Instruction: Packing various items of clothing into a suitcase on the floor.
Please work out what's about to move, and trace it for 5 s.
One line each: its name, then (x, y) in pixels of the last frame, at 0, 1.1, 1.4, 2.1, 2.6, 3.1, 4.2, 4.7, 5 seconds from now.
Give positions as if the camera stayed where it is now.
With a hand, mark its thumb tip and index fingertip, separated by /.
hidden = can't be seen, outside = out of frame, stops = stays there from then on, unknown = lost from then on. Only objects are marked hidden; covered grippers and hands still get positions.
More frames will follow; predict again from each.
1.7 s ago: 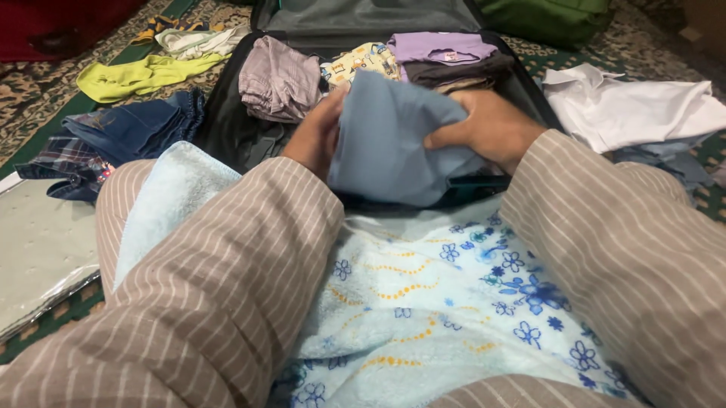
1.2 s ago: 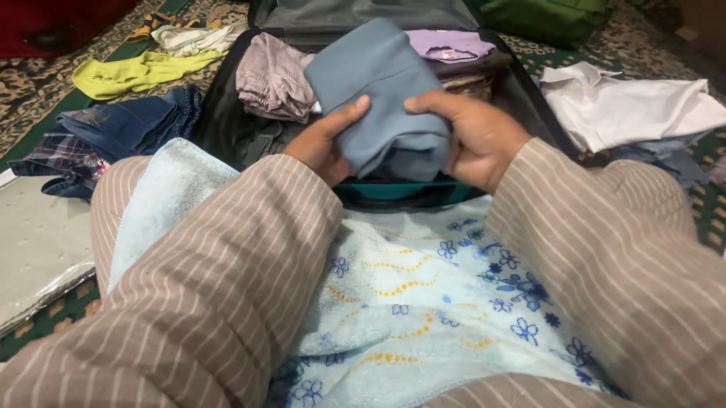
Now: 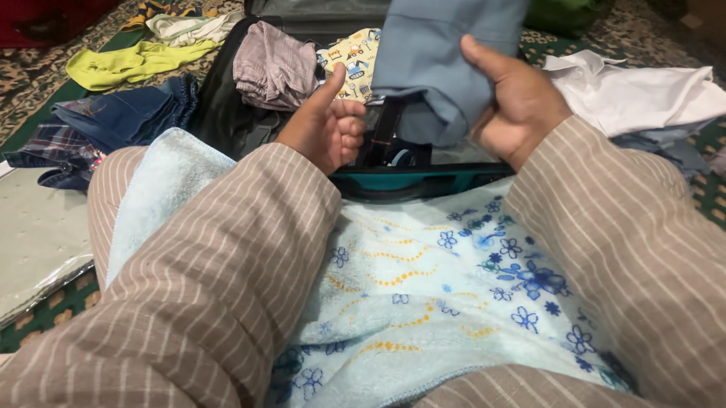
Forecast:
folded gray-blue garment: (442, 66) (377, 114) (388, 112) (391, 134) (445, 115) (523, 70) (570, 113) (572, 123) (562, 100)
left hand: (336, 67)/(359, 113) (328, 73)/(383, 97) (330, 77)/(392, 107) (368, 115)/(385, 140) (367, 122)/(373, 130) (376, 139)/(378, 151) (380, 157)/(377, 180) stops
right hand: (469, 40)/(451, 38) (398, 118)/(403, 123) (406, 110)/(399, 113) (412, 110)/(395, 122) (460, 109)/(442, 109) (539, 73)/(527, 77) (581, 124)/(573, 133) (588, 133)/(611, 127) (580, 110)/(593, 64)

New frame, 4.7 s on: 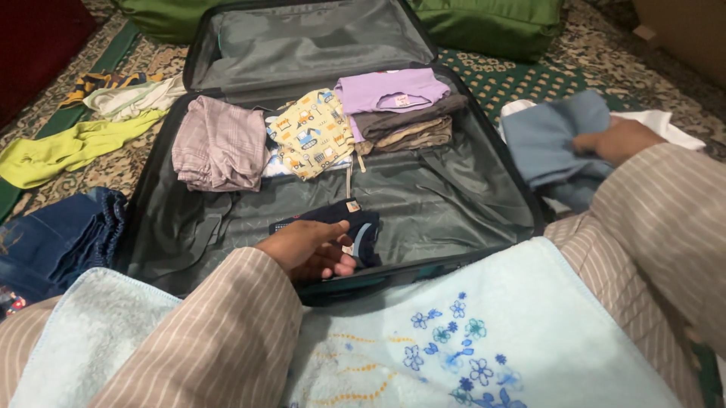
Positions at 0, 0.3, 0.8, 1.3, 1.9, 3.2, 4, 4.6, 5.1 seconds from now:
folded gray-blue garment: (556, 145) (542, 137) (530, 131) (530, 125) (555, 131) stops
navy T-shirt with red car print: (343, 230) (343, 230) (343, 230) (343, 230) (343, 230) (321, 228) (329, 221) (335, 224) (342, 222)
left hand: (343, 224)/(347, 245) (341, 223)/(345, 242) (340, 221)/(342, 240) (342, 220)/(346, 239) (335, 227)/(320, 215) (321, 238)/(297, 207) (308, 221)/(300, 203) (314, 232)/(304, 218) (316, 233)/(298, 210)
right hand: (574, 152)/(599, 140) (563, 139)/(571, 84) (516, 150)/(515, 124) (518, 151)/(516, 125) (409, 186)/(413, 149) (342, 224)/(366, 224) (346, 219)/(360, 216) (368, 222)/(383, 206) (370, 204)/(374, 187)

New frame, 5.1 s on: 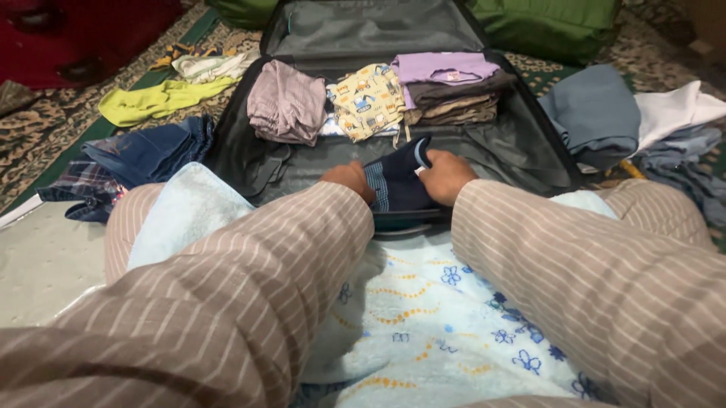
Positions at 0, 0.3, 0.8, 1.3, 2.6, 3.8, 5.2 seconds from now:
navy T-shirt with red car print: (397, 178) (395, 181) (398, 181) (404, 184) (361, 148) (423, 140) (411, 157)
left hand: (368, 195)/(354, 176) (374, 199)/(353, 193) (363, 185)/(352, 183) (393, 197)/(368, 176) (332, 116)/(343, 113) (387, 134)/(393, 140) (378, 161)/(380, 138)
right hand: (419, 172)/(423, 161) (415, 173)/(424, 165) (418, 179)/(427, 172) (414, 185)/(426, 168) (409, 140)/(417, 152) (481, 85)/(429, 101) (440, 157)/(432, 139)

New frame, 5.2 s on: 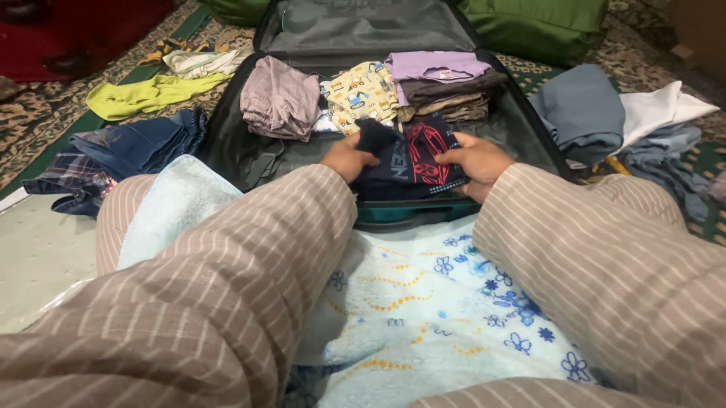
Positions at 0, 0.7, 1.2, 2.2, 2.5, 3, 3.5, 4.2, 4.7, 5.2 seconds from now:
navy T-shirt with red car print: (408, 159) (403, 165) (404, 164) (397, 160) (388, 163) (389, 152) (411, 125) (411, 170) (419, 176) (422, 166)
left hand: (375, 162)/(377, 139) (373, 161)/(373, 147) (369, 153)/(360, 148) (359, 135)/(363, 148) (356, 128)/(355, 136) (376, 128)/(375, 131) (319, 97)/(360, 126) (380, 144)/(375, 134) (386, 154)/(378, 150) (386, 163)/(392, 148)
right hand: (438, 159)/(430, 141) (429, 168)/(424, 159) (434, 163)/(429, 150) (430, 144)/(434, 132) (418, 139)/(422, 145) (415, 148)/(404, 144) (440, 120)/(421, 124) (440, 150)/(431, 151) (445, 170)/(434, 154) (455, 163)/(443, 144)

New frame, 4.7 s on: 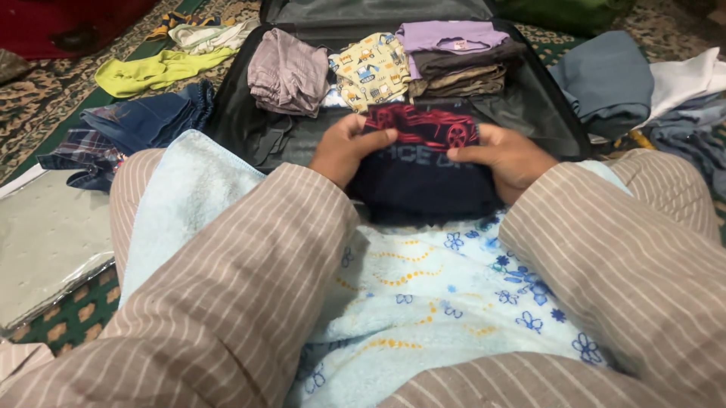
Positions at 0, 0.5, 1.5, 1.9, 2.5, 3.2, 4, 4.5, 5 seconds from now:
navy T-shirt with red car print: (424, 161) (428, 151) (421, 159) (430, 160) (431, 159) (429, 159) (410, 179) (428, 173) (424, 152)
left hand: (390, 138)/(383, 134) (390, 147)/(397, 132) (381, 133)/(384, 122) (399, 154)/(401, 146) (386, 145)/(396, 135) (386, 146)/(388, 134) (381, 138)/(390, 123) (367, 100)/(399, 123) (398, 129)/(406, 129)
right hand: (451, 154)/(440, 138) (461, 147)/(449, 128) (454, 155)/(440, 135) (464, 150)/(448, 124) (483, 137)/(477, 125) (483, 125)/(489, 126) (430, 150)/(411, 155) (435, 162)/(417, 166) (431, 139)/(415, 136)

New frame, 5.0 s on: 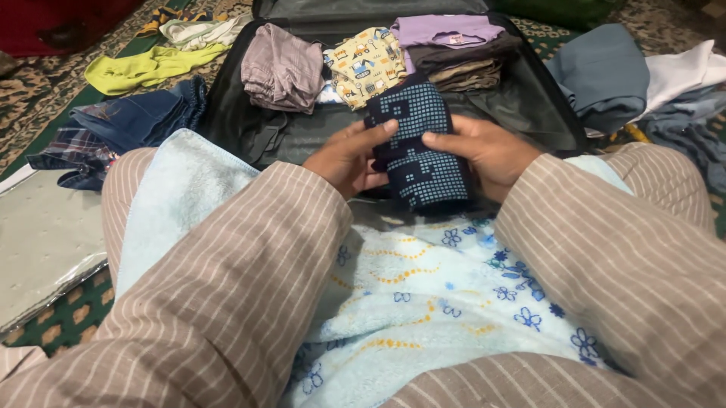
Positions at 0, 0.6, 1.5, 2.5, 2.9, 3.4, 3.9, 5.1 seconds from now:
navy T-shirt with red car print: (420, 150) (399, 146) (408, 158) (465, 135) (498, 108) (564, 82) (579, 77) (594, 73)
left hand: (393, 126)/(402, 126) (377, 123)/(383, 117) (381, 130)/(387, 127) (329, 118)/(333, 122) (331, 136)/(333, 139) (325, 130)/(328, 137) (320, 136)/(323, 143) (315, 141)/(317, 151)
right hand: (427, 136)/(411, 134) (417, 170)/(400, 170) (425, 160)/(406, 164) (482, 132)/(459, 111) (518, 101)/(510, 89) (579, 70)/(554, 65) (591, 71)/(574, 53) (606, 79)/(638, 44)

